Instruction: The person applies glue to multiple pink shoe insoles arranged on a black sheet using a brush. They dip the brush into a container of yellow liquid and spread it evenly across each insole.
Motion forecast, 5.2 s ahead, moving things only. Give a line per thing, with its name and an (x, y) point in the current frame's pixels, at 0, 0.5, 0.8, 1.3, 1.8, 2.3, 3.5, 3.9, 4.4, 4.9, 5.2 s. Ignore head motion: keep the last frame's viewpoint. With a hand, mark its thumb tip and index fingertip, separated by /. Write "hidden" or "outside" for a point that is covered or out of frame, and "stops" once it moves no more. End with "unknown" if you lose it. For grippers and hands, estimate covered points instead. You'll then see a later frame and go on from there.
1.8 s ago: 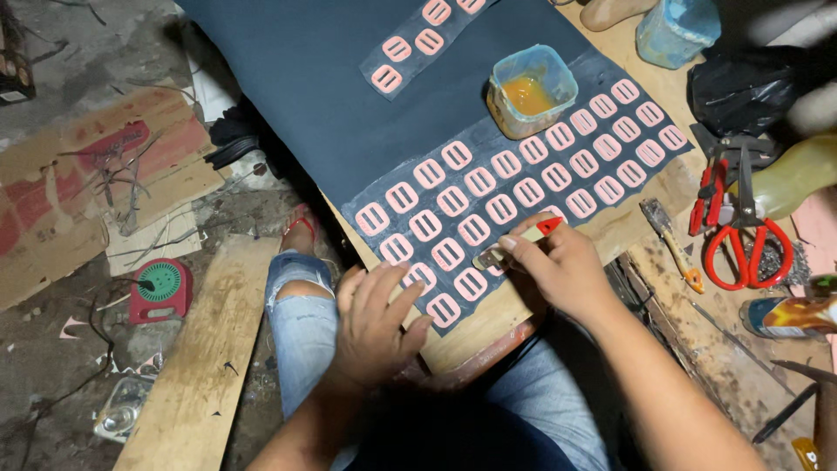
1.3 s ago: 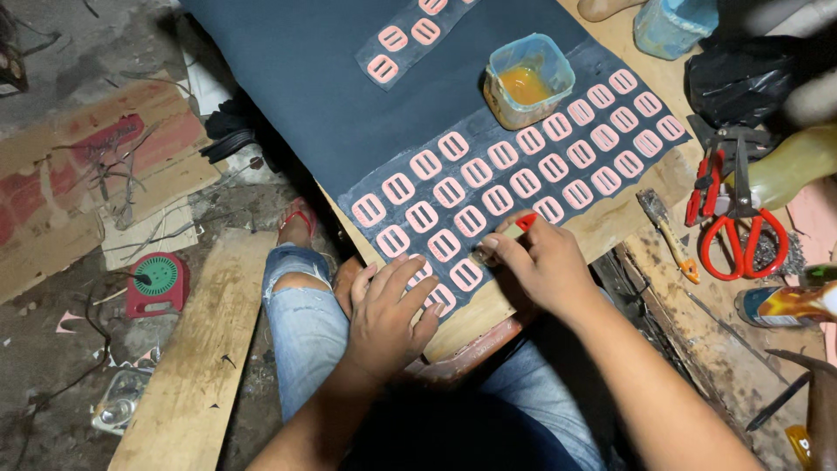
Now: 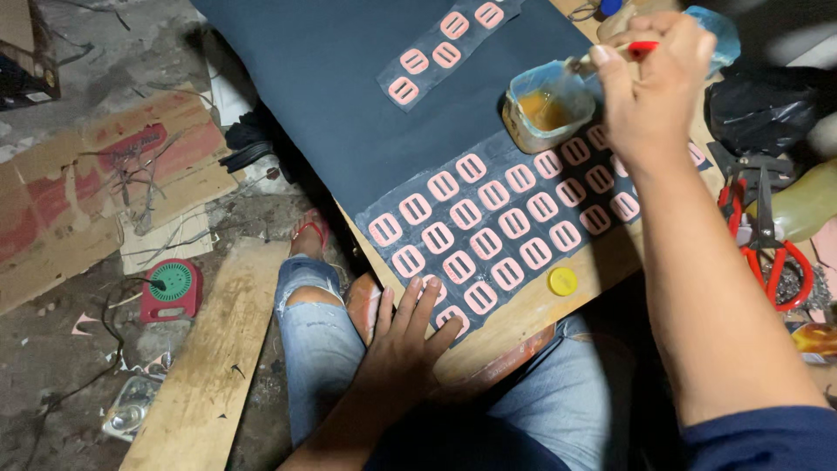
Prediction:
glue brush with red-tipped handle: (605, 56) (490, 315) (485, 355) (515, 352) (517, 318) (523, 310) (492, 278) (510, 300) (511, 338) (500, 337) (530, 294)
left hand: (441, 356)/(457, 319) (445, 362)/(462, 314) (444, 364)/(456, 317) (437, 366)/(457, 316) (449, 374)/(458, 321) (443, 371)/(457, 319) (434, 372)/(457, 320) (436, 374)/(458, 320) (439, 369)/(458, 320) (445, 370)/(459, 320) (437, 372)/(458, 320)
right hand: (595, 65)/(616, 53) (474, 324)/(477, 314) (474, 365)/(478, 342) (503, 355)/(508, 340) (508, 332)/(502, 316) (512, 326)/(504, 308) (483, 284)/(497, 278) (500, 313)/(506, 295) (500, 348)/(491, 329) (494, 349)/(488, 332) (520, 302)/(521, 292)

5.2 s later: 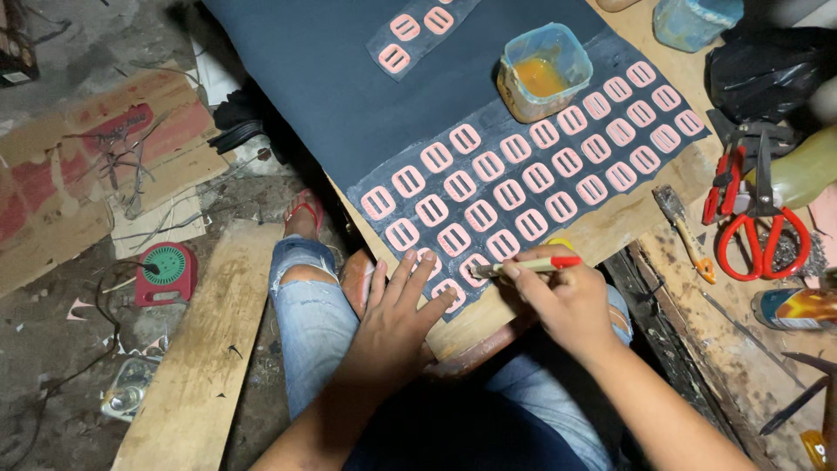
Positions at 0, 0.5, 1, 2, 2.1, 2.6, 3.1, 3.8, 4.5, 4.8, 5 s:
glue brush with red-tipped handle: (526, 266) (516, 249) (519, 243) (535, 288) (535, 267) (597, 69) (610, 73) (538, 198) (507, 237) (578, 120) (569, 49)
right hand: (515, 273)/(517, 264) (499, 254)/(499, 245) (505, 251)/(520, 238) (522, 296)/(526, 282) (519, 271)/(525, 259) (592, 75)/(594, 69) (602, 80)/(597, 88) (529, 194)/(530, 195) (496, 248)/(500, 237) (572, 132)/(569, 120) (556, 55)/(567, 42)

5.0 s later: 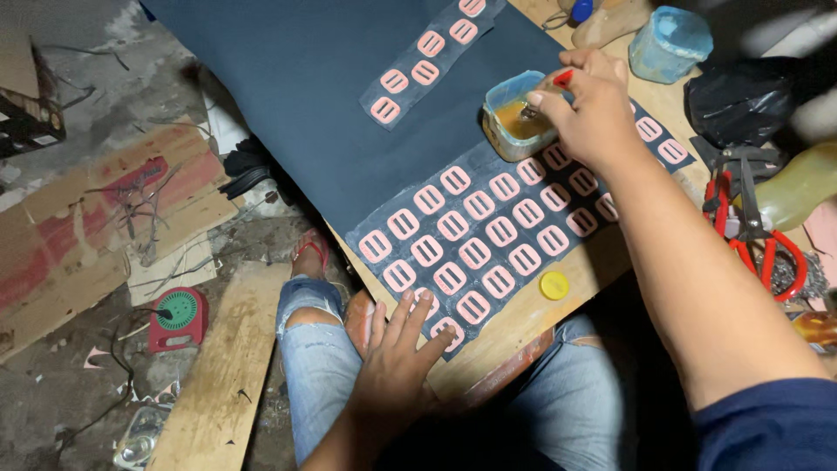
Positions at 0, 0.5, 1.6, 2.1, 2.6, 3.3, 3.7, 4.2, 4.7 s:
glue brush with red-tipped handle: (547, 94) (538, 230) (515, 252) (522, 290) (543, 295) (556, 300) (521, 317) (482, 257) (518, 259)
right hand: (535, 100)/(544, 88) (535, 232)/(531, 236) (506, 253)/(512, 248) (514, 306)/(511, 293) (533, 307)/(525, 294) (536, 306)/(542, 292) (506, 319)/(513, 308) (469, 263)/(489, 263) (502, 263)/(512, 254)

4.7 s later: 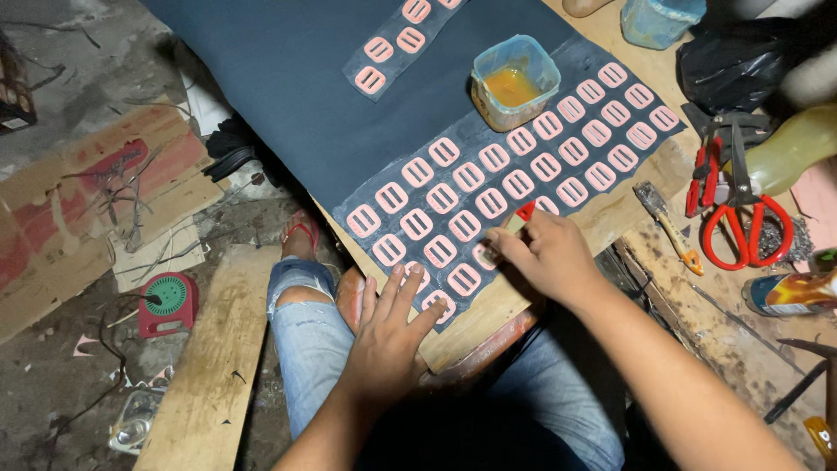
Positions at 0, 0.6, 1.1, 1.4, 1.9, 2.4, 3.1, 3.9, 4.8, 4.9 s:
glue brush with red-tipped handle: (509, 230) (518, 222) (550, 231) (554, 60) (541, 152) (472, 256) (453, 344) (483, 361) (476, 338) (473, 336)
left hand: (413, 353)/(443, 304) (414, 355)/(443, 304) (427, 354)/(442, 302) (440, 351)/(429, 297) (411, 298)/(408, 271) (399, 300)/(405, 287) (392, 297)/(401, 284) (383, 304)/(401, 284) (406, 299)/(401, 286) (406, 299)/(402, 287)
right hand: (492, 235)/(503, 226) (504, 226)/(509, 215) (542, 231)/(534, 230) (552, 64)/(553, 57) (547, 142)/(534, 156) (459, 265)/(463, 260) (453, 361)/(436, 339) (471, 366)/(459, 346) (465, 347)/(451, 326) (462, 345)/(450, 325)

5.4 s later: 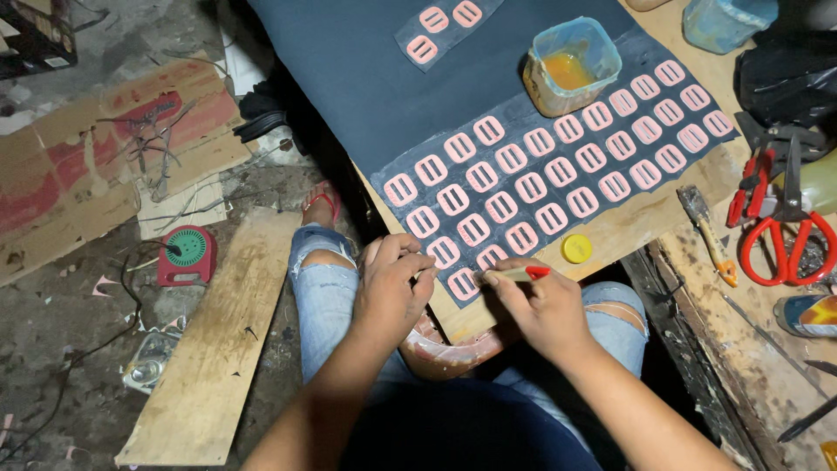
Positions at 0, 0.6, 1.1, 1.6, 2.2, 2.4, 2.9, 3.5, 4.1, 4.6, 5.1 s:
glue brush with red-tipped handle: (511, 275) (502, 275) (494, 267) (494, 268) (489, 329) (495, 310) (510, 319) (512, 303) (473, 250) (514, 261) (551, 290)
right hand: (496, 277)/(496, 271) (482, 280)/(486, 275) (481, 269)/(482, 264) (482, 282)/(488, 273) (477, 339)/(466, 321) (481, 325)/(474, 306) (495, 320)/(489, 305) (490, 309)/(498, 298) (458, 260)/(471, 258) (493, 266)/(501, 266) (529, 287)/(533, 289)

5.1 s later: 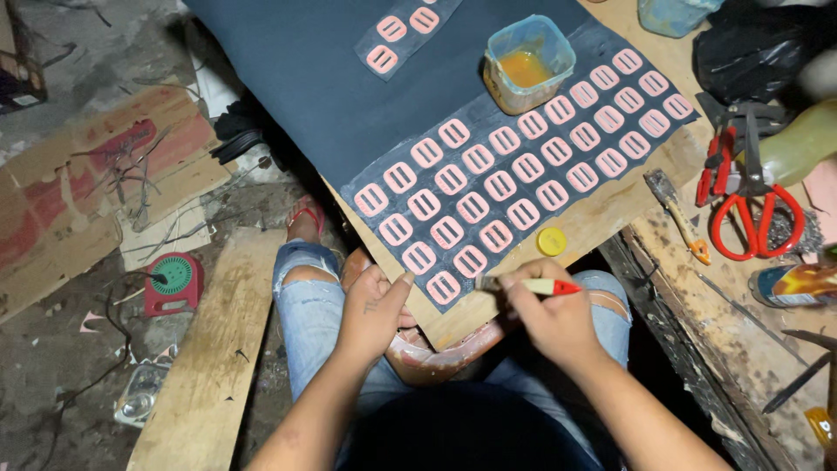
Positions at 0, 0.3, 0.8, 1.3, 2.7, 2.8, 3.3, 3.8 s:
glue brush with red-tipped handle: (528, 285) (597, 198) stops
yellow bottle cap: (552, 241) (552, 241) (557, 243) outside outside outside outside outside
bottle with blue and orange label: (795, 285) (795, 285) (795, 285) (795, 285) (752, 288) (749, 285) (738, 280) (794, 349)
left hand: (408, 276)/(410, 274) (401, 279)/(399, 270) (362, 293)/(356, 282) (476, 291)/(460, 258) outside outside (822, 305)/outside outside
right hand: (508, 283)/(513, 285) (581, 195)/(614, 182) (539, 255)/(558, 236) outside outside outside (833, 277)/outside outside

